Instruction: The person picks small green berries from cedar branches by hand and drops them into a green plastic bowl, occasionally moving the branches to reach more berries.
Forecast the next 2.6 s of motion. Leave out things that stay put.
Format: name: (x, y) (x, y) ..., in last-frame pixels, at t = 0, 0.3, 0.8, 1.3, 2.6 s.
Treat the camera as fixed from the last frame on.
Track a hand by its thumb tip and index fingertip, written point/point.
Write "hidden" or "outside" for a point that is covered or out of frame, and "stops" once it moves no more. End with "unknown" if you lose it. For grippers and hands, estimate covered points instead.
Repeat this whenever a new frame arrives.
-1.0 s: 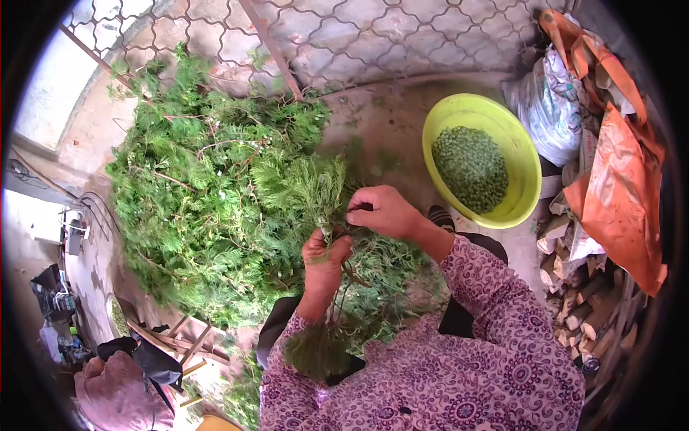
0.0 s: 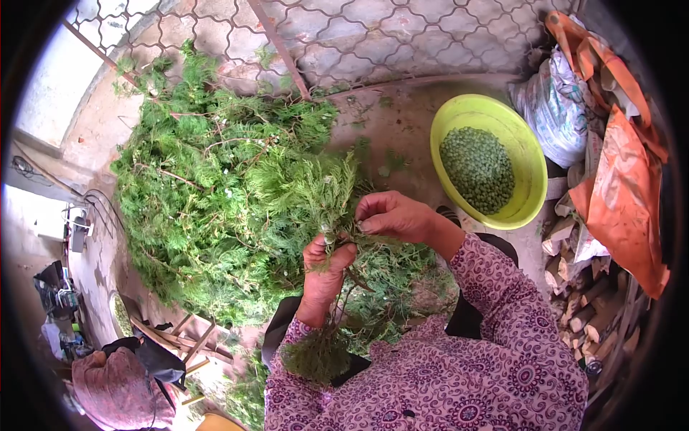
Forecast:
leafy cedar branch with berries: (323, 215) (325, 216) (326, 213) (344, 215) (331, 210)
left hand: (353, 249)/(348, 235) (353, 245)/(350, 236) (351, 238)/(351, 232) (360, 240)/(352, 247) (348, 226)/(352, 225)
right hand: (365, 226)/(358, 223) (365, 225)/(361, 224) (390, 198)/(386, 187) (409, 183)/(409, 159) (362, 230)/(374, 219)

